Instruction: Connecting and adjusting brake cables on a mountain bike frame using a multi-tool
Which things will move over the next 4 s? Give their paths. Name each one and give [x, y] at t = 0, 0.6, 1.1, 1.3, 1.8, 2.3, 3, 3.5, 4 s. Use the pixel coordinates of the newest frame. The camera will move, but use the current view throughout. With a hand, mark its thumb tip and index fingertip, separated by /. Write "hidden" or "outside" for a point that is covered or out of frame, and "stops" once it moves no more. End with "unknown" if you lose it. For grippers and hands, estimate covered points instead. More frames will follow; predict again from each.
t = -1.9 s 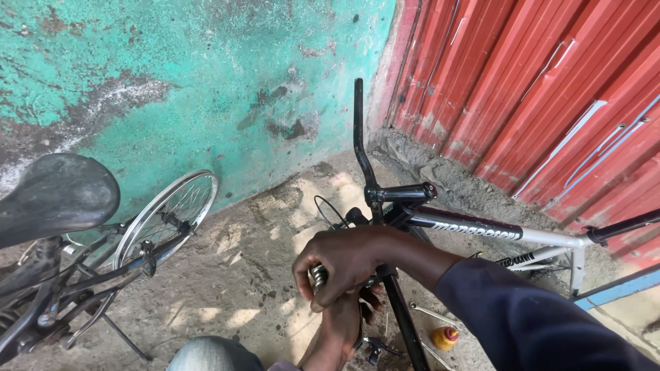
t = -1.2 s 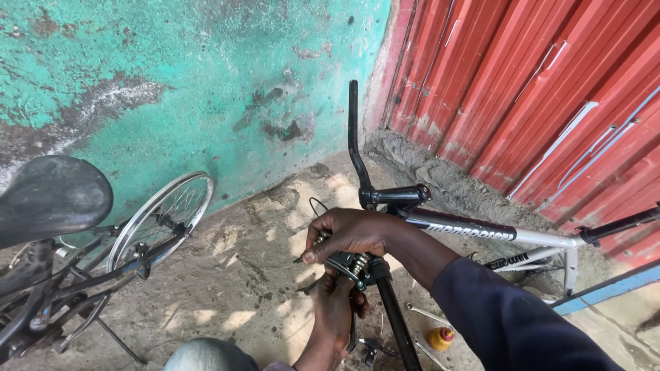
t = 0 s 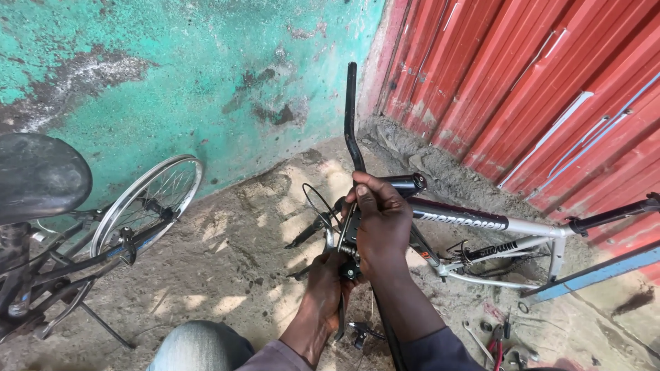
folding multi-tool: [350, 233] [358, 236] [367, 251] [363, 263] [364, 261] [359, 266] [368, 265] [401, 284] [437, 304]
black and silver bike frame with handlebar: [459, 216] [459, 216] [459, 216] [459, 216] [459, 216] [455, 215] [475, 220] [485, 220] [495, 212]
left hand: [346, 252]/[353, 254] [349, 252]/[355, 251] [341, 251]/[354, 253] [340, 251]/[355, 251] [340, 250]/[352, 250] [342, 251]/[355, 253] [343, 244]/[359, 256] [321, 233]/[332, 235] [317, 224]/[339, 235]
right hand: [356, 191]/[351, 176] [374, 262]/[344, 227] [350, 274]/[382, 234] [341, 268]/[397, 261] [359, 290]/[347, 263] [339, 278]/[351, 258] [355, 273]/[359, 258] [402, 292]/[410, 289] [373, 251]/[366, 258]

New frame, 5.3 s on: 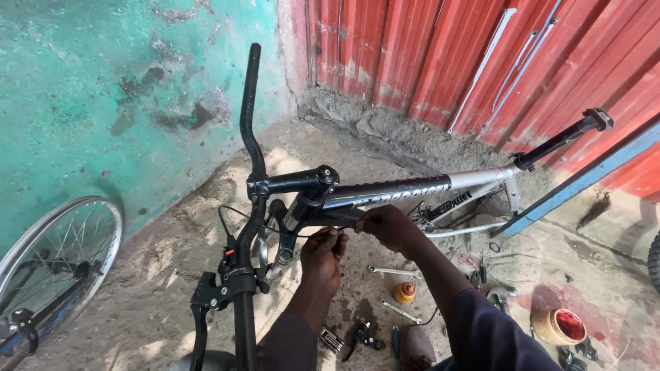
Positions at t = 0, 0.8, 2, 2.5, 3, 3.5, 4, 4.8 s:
left hand: [332, 233]/[332, 231] [321, 242]/[318, 241] [329, 236]/[323, 235] [322, 244]/[317, 242] [321, 243]/[317, 241] [324, 242]/[318, 241] [324, 241]/[319, 239] [339, 225]/[333, 221]
right hand: [360, 226]/[357, 228] [373, 187]/[354, 195] [355, 202]/[365, 232] [354, 217]/[351, 213] [356, 211]/[351, 212] [358, 211]/[353, 211] [355, 211]/[353, 210] [363, 220]/[363, 238]

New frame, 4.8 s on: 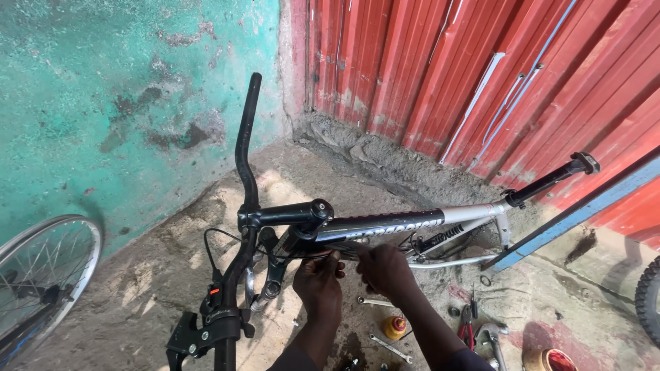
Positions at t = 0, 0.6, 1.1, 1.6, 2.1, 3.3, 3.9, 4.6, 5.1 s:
black and silver bike frame with handlebar: [392, 223] [392, 223] [392, 223] [392, 223] [392, 223] [390, 222] [390, 221] [382, 220] [374, 208]
black brake cable: [298, 259] [296, 262] [286, 264] [282, 261] [283, 259] [289, 266] [311, 251] [335, 237] [314, 228]
left hand: [334, 256]/[328, 252] [319, 259]/[313, 256] [313, 264]/[302, 258] [319, 261]/[302, 258] [317, 257]/[304, 250] [305, 274]/[282, 266] [297, 267]/[299, 273] [307, 249]/[302, 254] [303, 236]/[299, 239]
right hand: [359, 252]/[358, 270] [363, 243]/[361, 242] [348, 242]/[344, 240] [350, 241]/[343, 240] [347, 241]/[339, 238] [352, 237]/[348, 233] [349, 238]/[346, 232] [402, 240]/[395, 235] [395, 195]/[389, 203]

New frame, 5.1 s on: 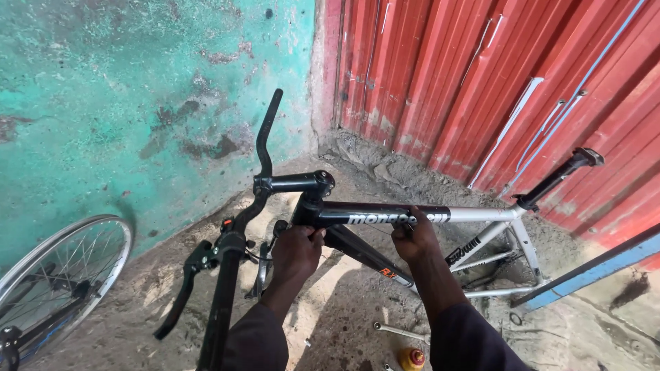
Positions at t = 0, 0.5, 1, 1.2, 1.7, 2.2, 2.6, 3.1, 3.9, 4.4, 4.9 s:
black and silver bike frame with handlebar: [394, 214] [391, 207] [389, 205] [386, 202] [390, 200] [388, 201] [392, 208] [395, 210] [391, 213] [391, 212] [408, 219]
black brake cable: [332, 229] [278, 241] [266, 240] [234, 238] [230, 208] [229, 209] [224, 219] [311, 232] [315, 234] [307, 245] [322, 308]
left hand: [320, 234]/[316, 238] [323, 225]/[317, 226] [322, 221]/[318, 223] [324, 218]/[319, 223] [338, 216]/[326, 216] [339, 221]/[319, 217] [333, 235]/[318, 236] [320, 238]/[313, 239] [311, 240]/[307, 241] [306, 241]/[299, 238] [242, 271]/[256, 267]
right hand: [416, 203]/[409, 211] [411, 198]/[408, 203] [414, 193]/[405, 202] [409, 200]/[397, 214] [396, 202]/[385, 216] [410, 209]/[394, 215] [393, 202]/[390, 222] [396, 210]/[393, 229] [411, 224]/[403, 229] [392, 238]/[389, 245] [362, 267]/[352, 271]

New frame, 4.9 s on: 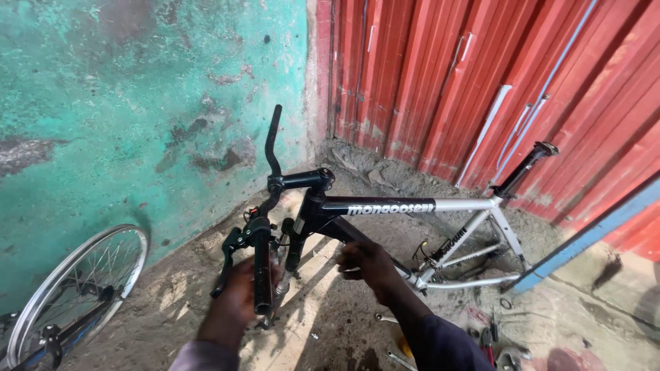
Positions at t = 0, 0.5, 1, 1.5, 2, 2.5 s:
left hand: [249, 258]/[260, 255] [218, 233]/[278, 249] [221, 232]/[278, 239] [174, 236]/[197, 248] [241, 245]/[234, 232] [233, 246]/[242, 256]
right hand: [348, 246]/[340, 251] [307, 264]/[292, 298] [331, 231]/[321, 251] [359, 268]/[367, 271] [361, 272]/[366, 269] [356, 234]/[360, 223]

